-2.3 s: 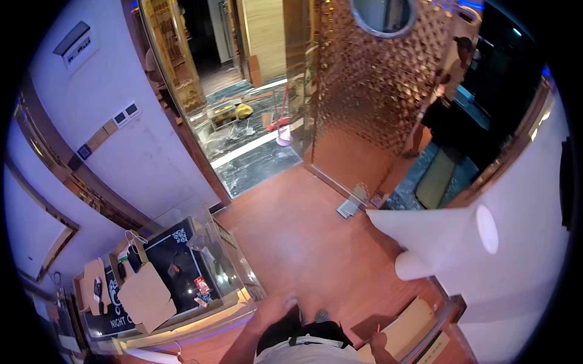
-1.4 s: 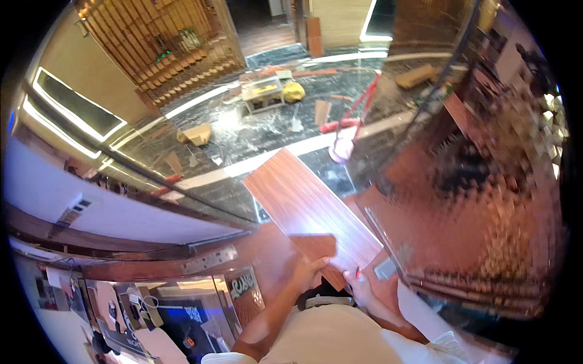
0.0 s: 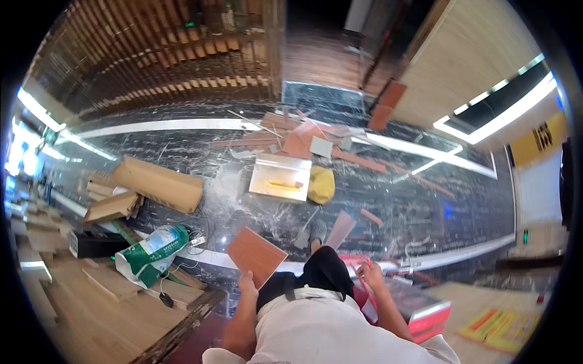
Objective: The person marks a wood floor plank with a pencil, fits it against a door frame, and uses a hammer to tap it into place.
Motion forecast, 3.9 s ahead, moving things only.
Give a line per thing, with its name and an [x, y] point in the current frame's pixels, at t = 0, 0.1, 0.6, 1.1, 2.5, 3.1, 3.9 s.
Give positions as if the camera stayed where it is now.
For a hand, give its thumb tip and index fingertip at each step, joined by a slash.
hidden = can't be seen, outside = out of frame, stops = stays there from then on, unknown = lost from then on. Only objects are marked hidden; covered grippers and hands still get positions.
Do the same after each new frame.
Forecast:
wood floor plank: [256, 256] [256, 258] [274, 228] [283, 198] [241, 184] [247, 187] [251, 188]
red pencil: [369, 263] [366, 244] hidden hidden hidden [263, 175] [267, 176]
left hand: [250, 271]/[250, 268] [253, 271]/[255, 270] [277, 246]/[278, 248] [293, 219]/[290, 222] [249, 193]/[242, 198] [253, 195]/[246, 199] [257, 196]/[249, 199]
right hand: [362, 265]/[357, 266] [365, 244]/[361, 246] [384, 159]/[384, 172] [368, 137]/[373, 141] [247, 167]/[245, 167] [264, 179]/[259, 178] [268, 180]/[263, 179]

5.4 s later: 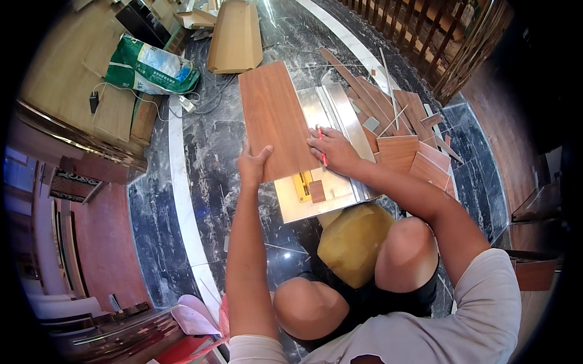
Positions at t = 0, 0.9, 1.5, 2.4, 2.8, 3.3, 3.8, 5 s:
wood floor plank: [276, 121] [280, 140] [285, 156] [293, 175] [294, 185] [296, 195] [296, 199] [352, 141]
red pencil: [322, 147] [331, 172] [338, 190] [354, 208] [356, 217] [359, 224] [361, 226] [420, 180]
left hand: [271, 146]/[258, 137] [277, 172]/[260, 158] [280, 189]/[260, 175] [289, 217]/[269, 200] [291, 230]/[270, 214] [295, 240]/[270, 223] [296, 245]/[270, 229] [361, 171]/[368, 178]
right hand: [315, 151]/[313, 142] [323, 179]/[319, 166] [330, 197]/[325, 185] [344, 214]/[342, 207] [348, 222]/[347, 218] [351, 228]/[349, 225] [353, 231]/[351, 228] [410, 182]/[398, 163]

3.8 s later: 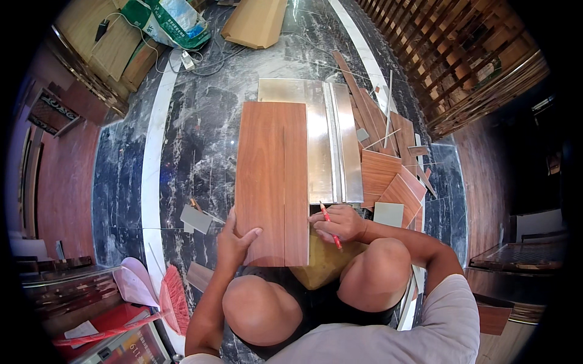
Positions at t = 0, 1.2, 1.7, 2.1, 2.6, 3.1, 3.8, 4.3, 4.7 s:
wood floor plank: [272, 182] [351, 138] [333, 107] [319, 107] [323, 106] [324, 113] [323, 127] [324, 132] [324, 135]
red pencil: [331, 227] [405, 194] [403, 137] [396, 138] hidden hidden hidden hidden hidden
left hand: [260, 230]/[236, 207] [353, 169]/[356, 178] [231, 111]/[232, 113] [259, 114]/[252, 103] [264, 112]/[258, 98] [264, 121]/[263, 109] [259, 137]/[255, 120] [260, 143]/[257, 128] [261, 146]/[256, 132]
right hand: [321, 229]/[321, 226] [397, 193]/[388, 173] [391, 129]/[385, 128] [383, 123]/[380, 121] [373, 125]/[370, 124] [374, 133]/[371, 131] [375, 146]/[371, 144] [375, 153]/[371, 152] [376, 156]/[372, 155]

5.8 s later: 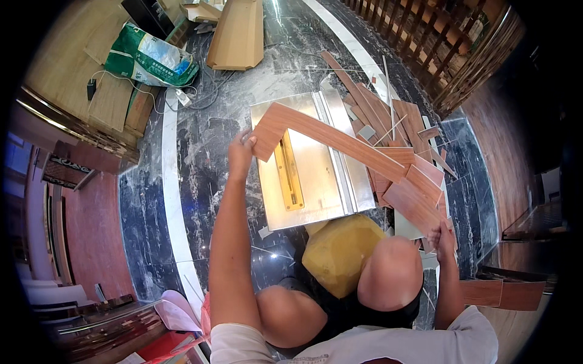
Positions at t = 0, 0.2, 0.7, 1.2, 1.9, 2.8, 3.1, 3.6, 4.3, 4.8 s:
wood floor plank: [301, 123] [298, 121] [301, 130] [301, 139] [301, 144] [300, 148] [302, 148] [299, 141] [278, 131] [284, 141]
red pencil: hidden [415, 191] [369, 206] [356, 229] [350, 236] [349, 239] [349, 239] [370, 226] [374, 125] [369, 121]
left hand: [253, 138]/[248, 130] [251, 131]/[241, 128] [252, 121]/[247, 122] [253, 122]/[245, 121] [253, 125]/[247, 126] [253, 130]/[246, 130] [255, 130]/[247, 130] [249, 129]/[247, 133] [244, 150]/[243, 143] [250, 168]/[253, 160]
right hand: [438, 222]/[433, 226] [408, 181]/[412, 177] [355, 222]/[367, 205] [339, 244]/[345, 230] [335, 249]/[339, 240] [335, 254]/[338, 245] [336, 256]/[339, 247] [352, 233]/[356, 225] [371, 137]/[363, 123] [366, 126]/[359, 119]

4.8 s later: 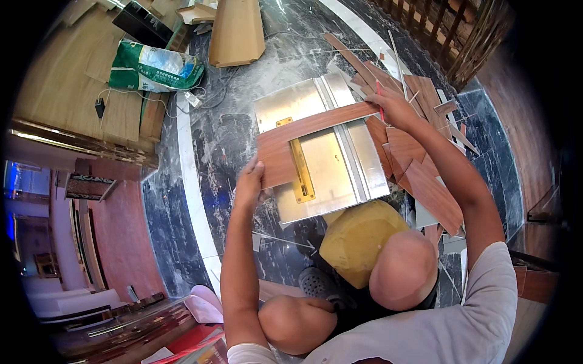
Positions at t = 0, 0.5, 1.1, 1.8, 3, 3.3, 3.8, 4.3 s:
wood floor plank: [292, 132] [295, 132] [297, 131] [297, 131] [297, 115] [313, 130] [394, 164] [402, 173]
red pencil: [380, 102] [382, 101] [386, 102] [386, 103] [428, 95] [504, 182] [426, 197] [434, 204]
left hand: [261, 164]/[265, 155] [265, 164]/[271, 156] [269, 163]/[271, 154] [269, 161]/[268, 149] [265, 168]/[254, 149] [275, 188]/[266, 169] [336, 212]/[335, 189] [349, 218]/[348, 195]
right hand: [377, 107]/[368, 100] [379, 106]/[371, 99] [385, 107]/[375, 98] [385, 107]/[376, 100] [416, 99]/[410, 76] [471, 189]/[485, 155] [395, 202]/[374, 181] [406, 205]/[387, 192]

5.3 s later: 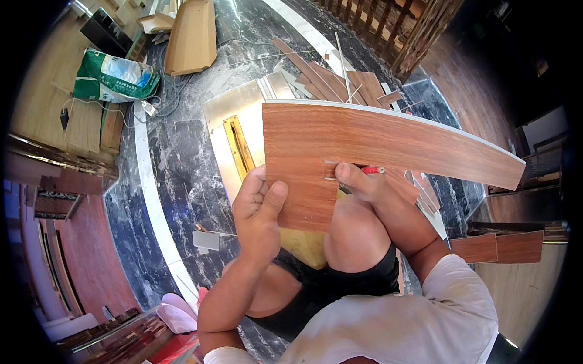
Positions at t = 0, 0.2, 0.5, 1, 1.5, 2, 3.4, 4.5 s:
wood floor plank: [328, 141] [335, 139] [303, 125] [181, 116] [100, 130] [73, 269] hidden hidden
red pencil: [373, 170] [353, 140] [331, 111] [310, 85] [295, 83] hidden [23, 244] hidden
left hand: [282, 181]/[281, 161] [288, 181]/[288, 160] [263, 177]/[262, 156] [172, 178]/[169, 168] [101, 171]/[103, 168] [84, 306]/[86, 304] unknown
right hand: [335, 166]/[321, 153] [340, 159]/[326, 154] [337, 132]/[332, 137] [305, 80]/[304, 77] [272, 77]/[284, 82] [317, 160]/[320, 161] unknown

